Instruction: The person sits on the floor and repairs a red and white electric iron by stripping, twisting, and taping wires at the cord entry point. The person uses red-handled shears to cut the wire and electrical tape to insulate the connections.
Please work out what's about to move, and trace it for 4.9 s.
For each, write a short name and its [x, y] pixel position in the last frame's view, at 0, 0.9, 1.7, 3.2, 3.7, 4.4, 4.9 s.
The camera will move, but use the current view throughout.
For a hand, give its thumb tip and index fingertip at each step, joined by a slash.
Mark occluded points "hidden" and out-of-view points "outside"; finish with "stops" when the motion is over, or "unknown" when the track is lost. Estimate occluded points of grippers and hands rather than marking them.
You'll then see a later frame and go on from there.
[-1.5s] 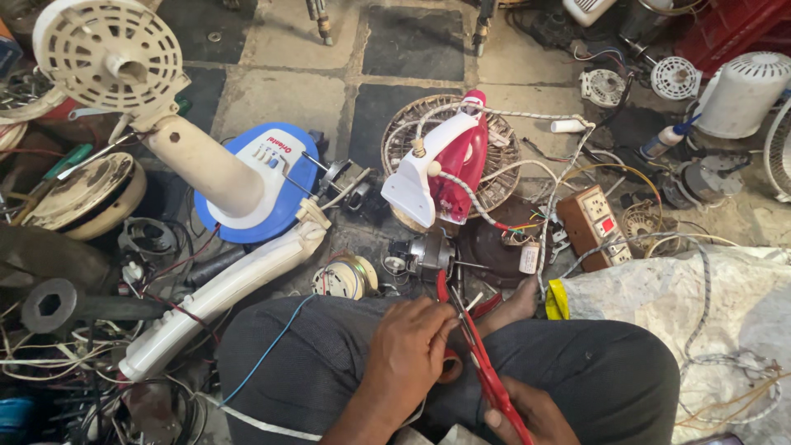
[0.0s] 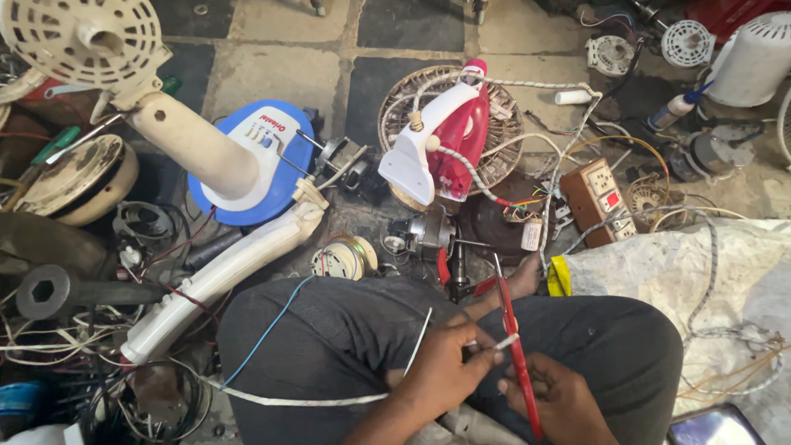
red-handled shears: [515, 346] [491, 352] [485, 362] [513, 368] [504, 365] [486, 383] [461, 329]
thin white insulating sleeve: [420, 339] [461, 299] hidden [457, 298] [472, 308] [449, 358] [415, 332]
left hand: [497, 355]/[490, 348] [445, 310]/[449, 308] [470, 322]/[461, 318] [458, 315]/[462, 309] [466, 319]/[468, 318] [455, 301]/[449, 308] [403, 264]/[451, 267]
right hand: [505, 390]/[506, 373] [496, 399]/[507, 373] [494, 401]/[511, 367] [511, 416]/[527, 392] [499, 408]/[529, 386] [509, 436]/[511, 405] [485, 332]/[486, 306]

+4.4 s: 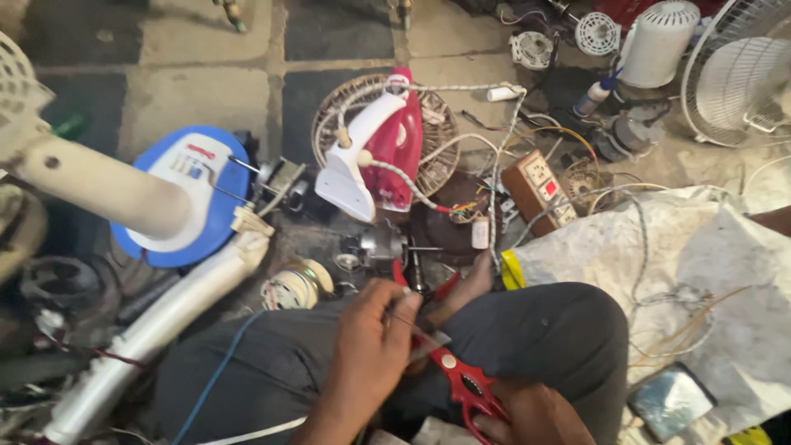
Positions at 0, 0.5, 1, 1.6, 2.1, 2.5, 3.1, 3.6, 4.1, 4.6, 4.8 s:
red-handled shears: [457, 373] [425, 325] stops
thin white insulating sleeve: [415, 356] [381, 331] stops
short white sleeve pieces: hidden [392, 290] [423, 309] hidden hidden hidden hidden hidden hidden hidden hidden
red and white electric iron: [377, 148] [377, 148] [377, 148] [366, 129] [378, 125] [372, 126] [374, 123] [368, 131] [382, 116] [379, 121] [375, 121]
left hand: [410, 300]/[406, 307] [355, 269]/[404, 264] [408, 294]/[425, 283] [371, 215]/[302, 177] [373, 214]/[365, 212] [374, 214]/[367, 206] [379, 210]/[380, 198] [364, 214]/[359, 213] [351, 214]/[351, 211] [338, 209]/[357, 214] [343, 214]/[358, 221]
right hand: [483, 423]/[482, 392] [443, 326]/[442, 300] [439, 292]/[440, 289] [450, 305]/[442, 290] [421, 221]/[414, 209] [402, 201]/[404, 194] [389, 204]/[391, 190] [392, 208]/[396, 206] [388, 202]/[391, 195] [387, 209]/[379, 215] [391, 213]/[383, 218]

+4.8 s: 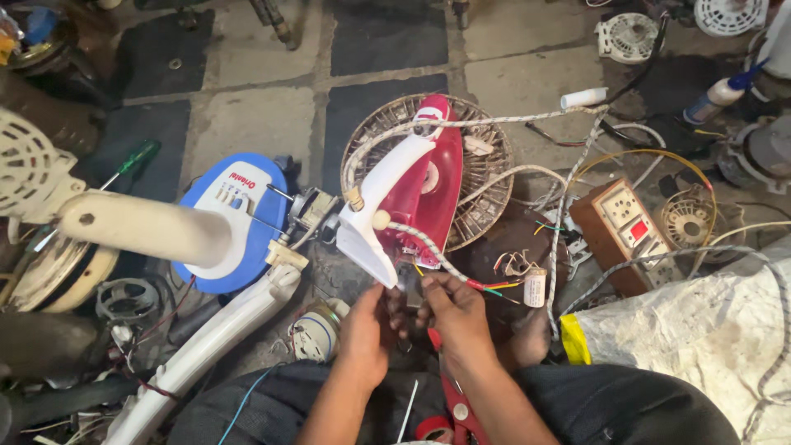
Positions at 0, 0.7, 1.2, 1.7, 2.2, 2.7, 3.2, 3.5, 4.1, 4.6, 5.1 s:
red and white electric iron: [405, 189] [410, 196] [404, 198] [407, 197] [405, 198] [407, 197] [424, 193] [419, 196] [412, 198] [418, 197] [419, 200]
left hand: [377, 280]/[392, 288] [421, 273]/[423, 270] [408, 268]/[419, 260] [420, 263]/[423, 278] [420, 266]/[423, 275] [422, 263]/[431, 274] [435, 272]/[436, 275] [433, 270]/[431, 262] stops
right hand: [428, 281]/[420, 284] [425, 293]/[441, 280] [417, 284]/[433, 263] [426, 281]/[434, 266] [416, 287]/[420, 276] [419, 285]/[417, 269] [454, 279]/[447, 288] [448, 297]/[458, 286] [430, 289]/[439, 287] [461, 306]/[456, 288] [440, 350]/[430, 350]

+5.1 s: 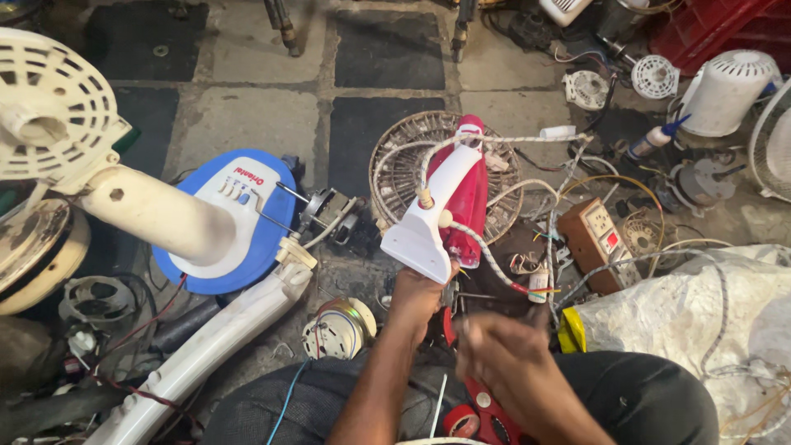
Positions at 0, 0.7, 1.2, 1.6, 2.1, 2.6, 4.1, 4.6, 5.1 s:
right hand: [477, 331]/[462, 334] [503, 373]/[494, 368] [504, 355]/[499, 350] [510, 340]/[508, 336] [484, 290]/[486, 285] [481, 287]/[485, 283] [480, 286]/[487, 283] [480, 285]/[483, 280] [478, 287]/[480, 280]

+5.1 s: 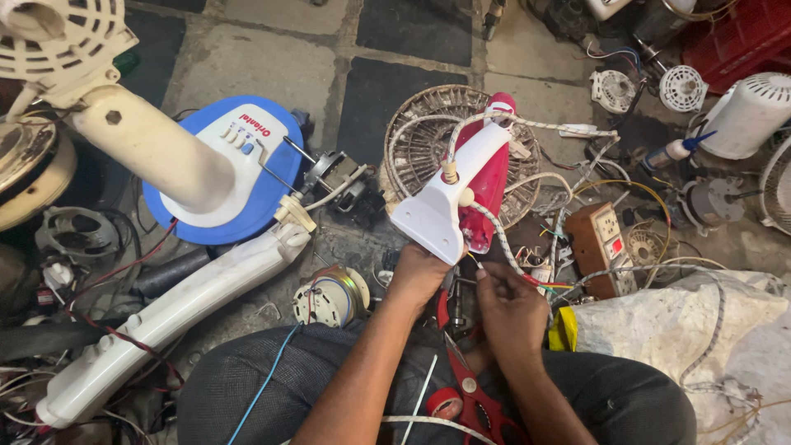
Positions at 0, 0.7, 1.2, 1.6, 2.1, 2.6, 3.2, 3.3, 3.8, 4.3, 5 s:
left hand: [463, 247]/[459, 235] [463, 248]/[458, 236] [453, 250]/[450, 238] [450, 247]/[446, 232] [448, 253]/[443, 240] [446, 243]/[444, 234] [444, 243]/[443, 235] [449, 249]/[451, 245] [452, 243]/[450, 251] [465, 246]/[464, 259] [465, 278]/[471, 267]
right hand: [481, 276]/[482, 269] [474, 271]/[481, 261] [469, 264]/[476, 255] [463, 262]/[471, 250] [462, 262]/[470, 260] [462, 266]/[469, 259] [470, 262]/[476, 256] [473, 258]/[475, 256] [466, 270]/[471, 266] [564, 323]/[595, 313] [496, 298]/[491, 294]

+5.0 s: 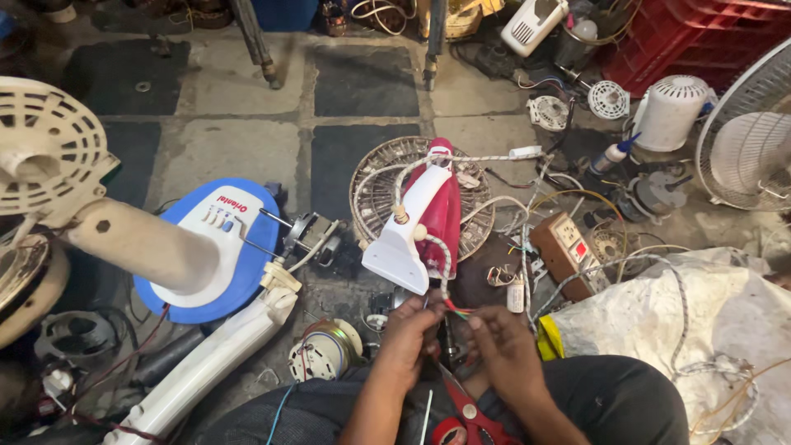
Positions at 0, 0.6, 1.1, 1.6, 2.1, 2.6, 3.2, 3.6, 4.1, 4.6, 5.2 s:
left hand: [441, 310]/[446, 298] [439, 319]/[441, 314] [429, 309]/[430, 303] [436, 300]/[438, 297] [437, 299]/[442, 297] [435, 296]/[439, 290] [435, 299]/[439, 290] [435, 298]/[438, 289] [438, 298]/[443, 296] [433, 294]/[436, 287] [434, 298]/[436, 290]
right hand: [475, 323]/[471, 320] [459, 314]/[460, 309] [459, 295]/[459, 286] [453, 302]/[453, 287] [450, 300]/[448, 299] [456, 301]/[459, 292] [445, 302]/[449, 295] [455, 298]/[455, 292] [449, 294]/[449, 293] stops

